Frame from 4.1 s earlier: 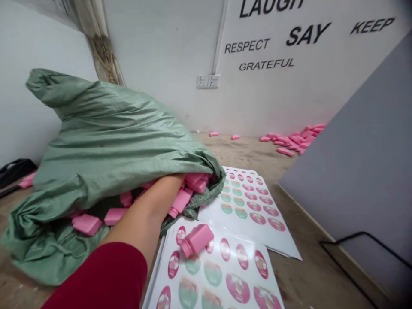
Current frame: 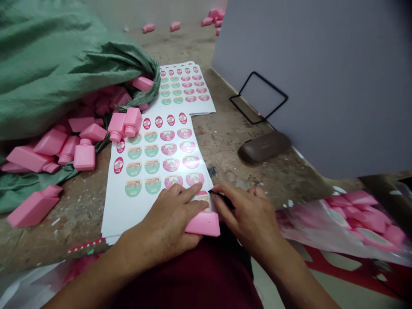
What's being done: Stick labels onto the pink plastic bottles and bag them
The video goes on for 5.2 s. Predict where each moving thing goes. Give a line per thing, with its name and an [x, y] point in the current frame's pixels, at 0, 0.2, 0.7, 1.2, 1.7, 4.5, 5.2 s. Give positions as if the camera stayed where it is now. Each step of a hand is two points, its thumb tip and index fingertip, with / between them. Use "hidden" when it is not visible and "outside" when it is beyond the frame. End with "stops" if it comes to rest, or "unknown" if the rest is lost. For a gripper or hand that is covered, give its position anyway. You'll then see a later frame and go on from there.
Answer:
black pen-shaped tool: [224, 200] [225, 199] [226, 199] [241, 206] [223, 195] hidden [223, 182]
pink plastic bottle: [202, 224] [202, 224] [197, 221] [189, 232] [177, 197] hidden hidden
pink plastic bottle: [85, 155] [85, 155] [85, 155] [85, 155] [85, 155] hidden [100, 208]
pink and cream label: [203, 198] [203, 198] [203, 198] [220, 210] [199, 209] hidden hidden
left hand: [194, 232]/[207, 209] [194, 232]/[207, 209] [190, 232]/[203, 214] [183, 256]/[197, 227] [183, 189]/[176, 168] unknown
right hand: [217, 193]/[212, 196] [216, 193]/[212, 194] [218, 195]/[211, 193] [227, 209]/[223, 200] [201, 196]/[207, 180] unknown

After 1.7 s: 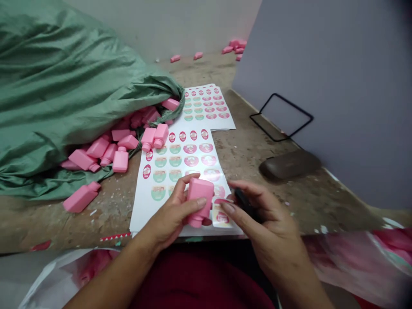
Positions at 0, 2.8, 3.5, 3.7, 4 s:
black pen-shaped tool: [245, 204] hidden [244, 196] [236, 186] [242, 184]
pink plastic bottle: [120, 160] hidden [129, 205] [141, 208] [154, 211]

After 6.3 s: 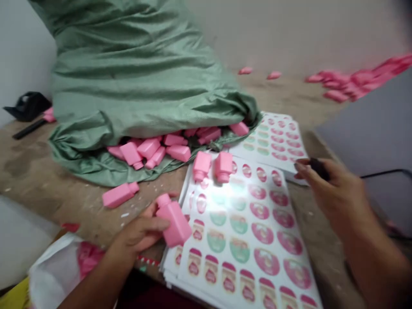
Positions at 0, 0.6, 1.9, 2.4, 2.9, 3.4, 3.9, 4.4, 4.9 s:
black pen-shaped tool: [319, 169] [296, 288] [285, 305] outside outside outside outside outside outside
pink plastic bottle: [173, 221] [233, 271] [240, 258] [238, 261] [255, 292] [254, 290] [250, 302] [245, 295] [248, 293]
pink and cream label: [248, 288] [248, 288] [248, 288] [253, 296] [269, 303] [263, 299] [251, 297] [247, 293] [255, 300]
left hand: [167, 226]/[173, 198] [249, 302]/[229, 246] [259, 260]/[244, 236] [253, 252]/[240, 236] [254, 259]/[253, 244] [280, 298]/[252, 243] [268, 288]/[255, 267] [256, 280]/[240, 246] [260, 288]/[242, 243]
right hand: [291, 169]/[290, 171] [270, 283]/[264, 260] [268, 289]/[265, 286] [269, 289]/[280, 308] [288, 294]/outside [281, 288]/[294, 308] [276, 294]/[286, 291] [277, 299]/[267, 290] [269, 302]/[269, 300]

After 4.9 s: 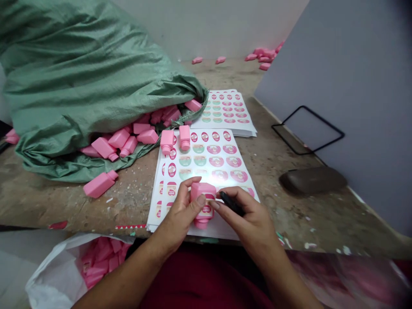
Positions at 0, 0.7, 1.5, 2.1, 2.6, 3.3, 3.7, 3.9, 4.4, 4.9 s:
black pen-shaped tool: [232, 204] [242, 198] [238, 201] [231, 201] [246, 197] [226, 193] [217, 192] [214, 191] [218, 211] [218, 210]
pink plastic bottle: [203, 204] [206, 211] [207, 207] [205, 206] [202, 206] [94, 259] hidden hidden hidden hidden
pink plastic bottle: [100, 185] [100, 185] [100, 185] [100, 185] [100, 185] [100, 185] [97, 185] [104, 184] [174, 192] [180, 192]
pink and cream label: [207, 206] [212, 208] [215, 206] [211, 205] [206, 203] hidden hidden hidden hidden hidden
left hand: [204, 193]/[199, 180] [201, 197]/[204, 187] [196, 184]/[203, 177] [198, 184]/[202, 180] [207, 197]/[199, 180] [102, 263]/[116, 227] [100, 196]/[96, 185] [111, 190]/[99, 180] [186, 188]/[175, 176] [191, 191]/[180, 182]
right hand: [212, 201]/[216, 203] [224, 195]/[229, 201] [217, 198]/[228, 180] [215, 198]/[223, 182] [223, 191]/[221, 189] unknown

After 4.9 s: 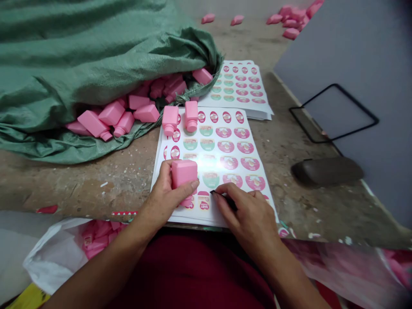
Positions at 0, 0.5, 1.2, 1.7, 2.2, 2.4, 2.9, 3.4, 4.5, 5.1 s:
black pen-shaped tool: [226, 199] [225, 200] hidden hidden [244, 188] [237, 192] [230, 189] [225, 186] [211, 200] [211, 199]
pink plastic bottle: [185, 180] [184, 180] [189, 187] [197, 196] [198, 201] [199, 202] [107, 249] hidden hidden hidden
pink plastic bottle: [94, 124] [94, 124] [94, 124] [94, 124] [94, 124] [94, 124] [94, 124] [91, 126] [169, 169] [175, 173]
left hand: [199, 180]/[184, 168] [199, 177]/[186, 165] [181, 162]/[191, 165] [184, 166]/[200, 169] [210, 193]/[202, 177] [216, 210]/[202, 179] [121, 255]/[133, 210] [97, 125]/[82, 115] [175, 163]/[177, 155] [180, 166]/[180, 158]
right hand: [218, 192]/[217, 195] [216, 194]/[217, 197] [216, 186]/[227, 197] [212, 181]/[223, 194] [222, 178]/[229, 190] [217, 188]/[225, 186] unknown

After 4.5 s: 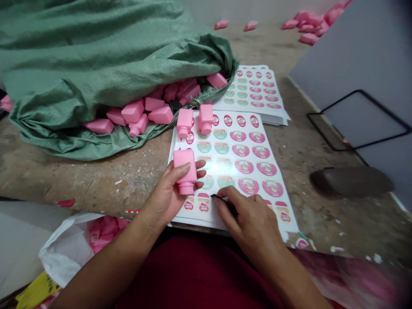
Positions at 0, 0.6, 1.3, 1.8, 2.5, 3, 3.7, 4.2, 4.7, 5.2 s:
black pen-shaped tool: [227, 204] [226, 203] hidden hidden [256, 191] [249, 191] [243, 197] [218, 203] [215, 202] [213, 201]
pink plastic bottle: [185, 170] [191, 175] [190, 174] [212, 192] [216, 201] hidden hidden hidden hidden hidden
pink plastic bottle: [133, 112] [133, 112] [133, 112] [133, 112] [133, 112] [133, 112] [133, 113] [189, 174] stops
pink and cream label: [203, 203] [203, 203] [209, 203] [220, 197] [219, 197] hidden hidden hidden hidden hidden
left hand: [192, 165]/[192, 157] [197, 167]/[196, 160] [196, 164]/[194, 159] [199, 163]/[213, 168] [233, 202]/[221, 181] [114, 248]/[126, 207] [138, 121]/[122, 102] [194, 168]/[193, 156] stops
right hand: [220, 198]/[218, 200] [218, 198]/[217, 199] [218, 193]/[230, 204] [232, 184]/[243, 199] [232, 184]/[240, 186] [230, 188]/[233, 182] [231, 193]/[230, 192] [211, 198]/[208, 198] [210, 195]/[208, 198] [207, 196]/[206, 198]

